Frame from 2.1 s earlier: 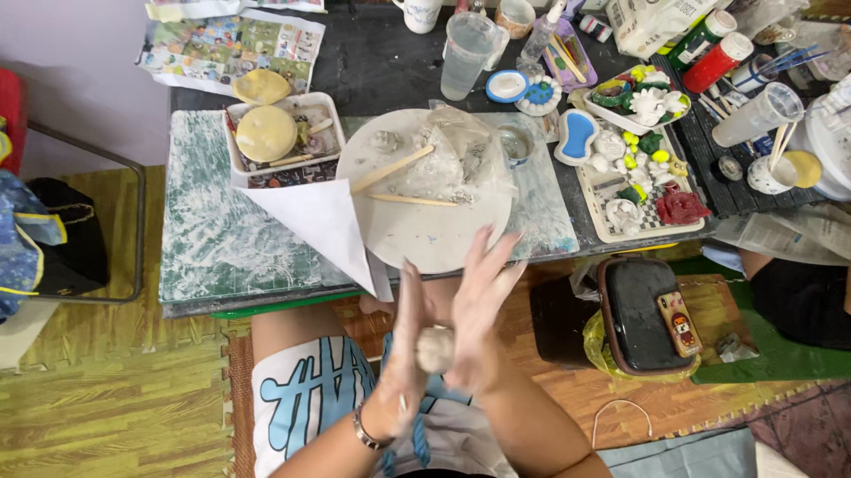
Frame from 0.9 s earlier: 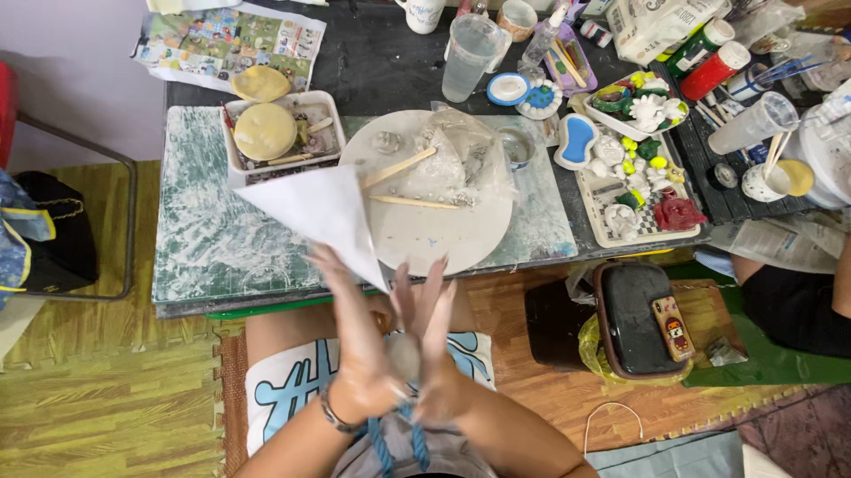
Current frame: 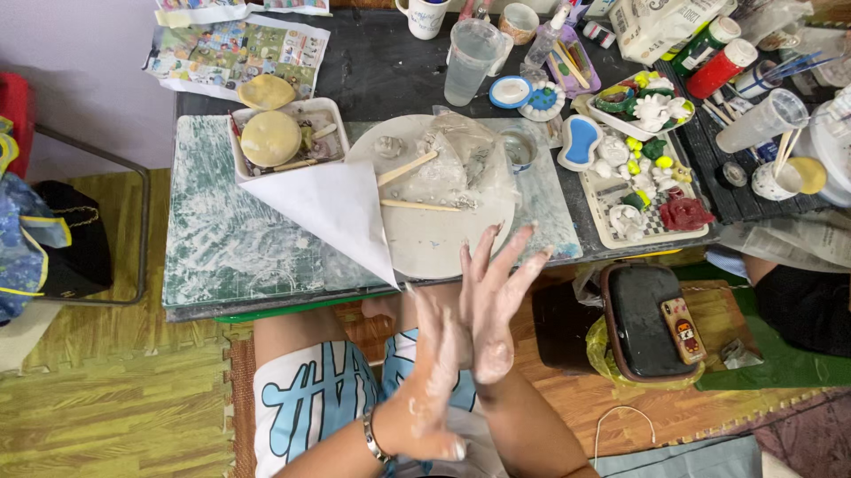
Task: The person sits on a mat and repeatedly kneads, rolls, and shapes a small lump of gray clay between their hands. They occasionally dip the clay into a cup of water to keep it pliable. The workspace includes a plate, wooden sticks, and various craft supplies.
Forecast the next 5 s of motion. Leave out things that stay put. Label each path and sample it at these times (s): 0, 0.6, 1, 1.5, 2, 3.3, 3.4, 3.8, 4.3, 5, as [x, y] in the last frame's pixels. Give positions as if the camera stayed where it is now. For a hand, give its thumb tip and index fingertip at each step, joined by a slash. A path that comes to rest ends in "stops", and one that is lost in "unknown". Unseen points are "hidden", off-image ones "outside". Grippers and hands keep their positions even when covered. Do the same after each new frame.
small gray clay ball: [461, 345] [410, 357] hidden hidden hidden hidden hidden [402, 322] [379, 337] [394, 338]
left hand: [452, 440]/[436, 291] [387, 373]/[365, 278] [356, 299]/[398, 270] [370, 316]/[396, 276] [395, 342]/[397, 281] [387, 311]/[409, 282] [377, 309]/[406, 272] [352, 298]/[405, 278] [305, 301]/[372, 265] [302, 297]/[401, 264]
right hand: [510, 341]/[511, 250] [429, 422]/[448, 301] [376, 354]/[361, 308] [371, 382]/[345, 339] [385, 369]/[363, 320] [376, 355]/[365, 321] [383, 350]/[373, 312] [386, 345]/[382, 299] [372, 367]/[361, 313] [383, 381]/[377, 352]

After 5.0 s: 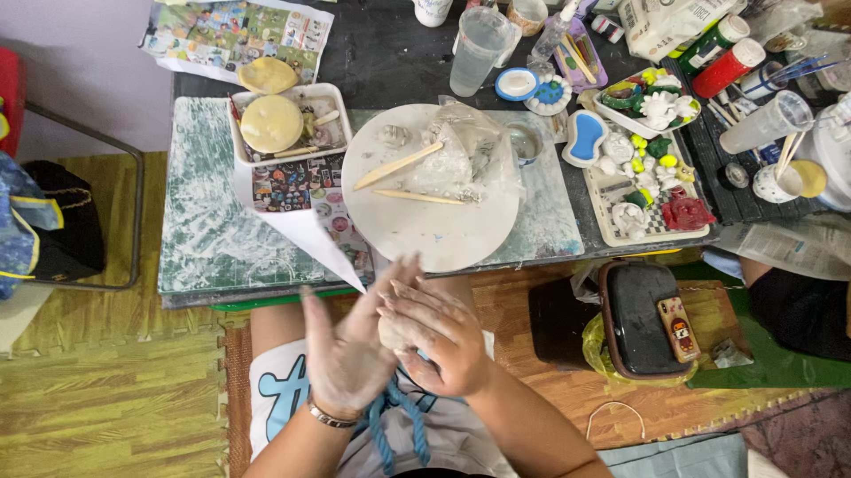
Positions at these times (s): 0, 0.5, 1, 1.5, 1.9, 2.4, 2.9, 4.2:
small gray clay ball: [396, 332] [382, 348] [395, 344] [409, 340] [421, 337] [431, 353] [390, 363] [428, 340]
left hand: [305, 289]/[405, 259] [311, 302]/[388, 275] [360, 295]/[433, 269] [374, 328]/[396, 277] [400, 346]/[394, 278] [366, 364]/[412, 283] [309, 379]/[344, 254] [398, 380]/[358, 243]
right hand: [385, 375]/[379, 346] [379, 368]/[375, 324] [367, 401]/[352, 371] [383, 359]/[372, 304] [401, 361]/[410, 273] [415, 389]/[411, 292] [414, 438]/[452, 286] [454, 427]/[492, 296]

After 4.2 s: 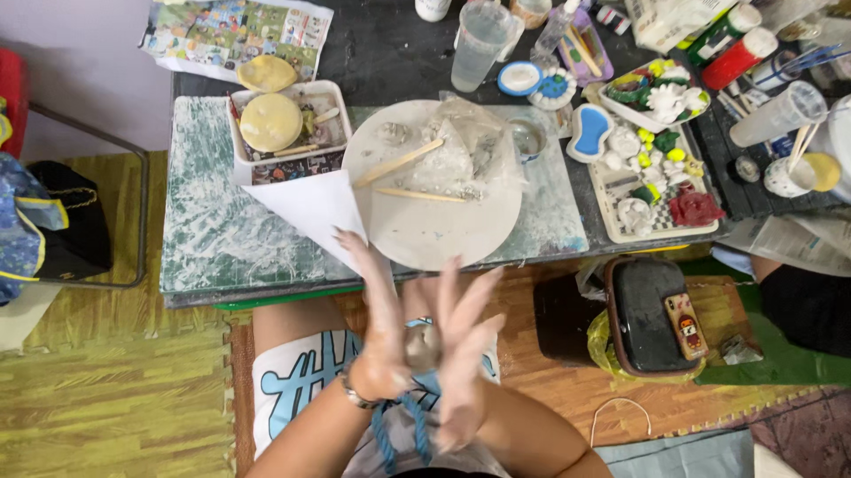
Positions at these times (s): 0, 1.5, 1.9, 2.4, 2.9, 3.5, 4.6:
small gray clay ball: [423, 347] [399, 363] [415, 366] [403, 364] [394, 365] [449, 366] hidden
left hand: [392, 388]/[353, 248] [263, 395]/[317, 265] [364, 449]/[359, 300] [409, 397]/[376, 294] [342, 370]/[347, 269] [402, 386]/[431, 302] [360, 322]/[402, 284]
right hand: [450, 435]/[488, 301] [376, 400]/[408, 285] [428, 367]/[456, 262] [423, 372]/[436, 264] [423, 413]/[437, 281] [465, 381]/[513, 291] [371, 444]/[371, 398]

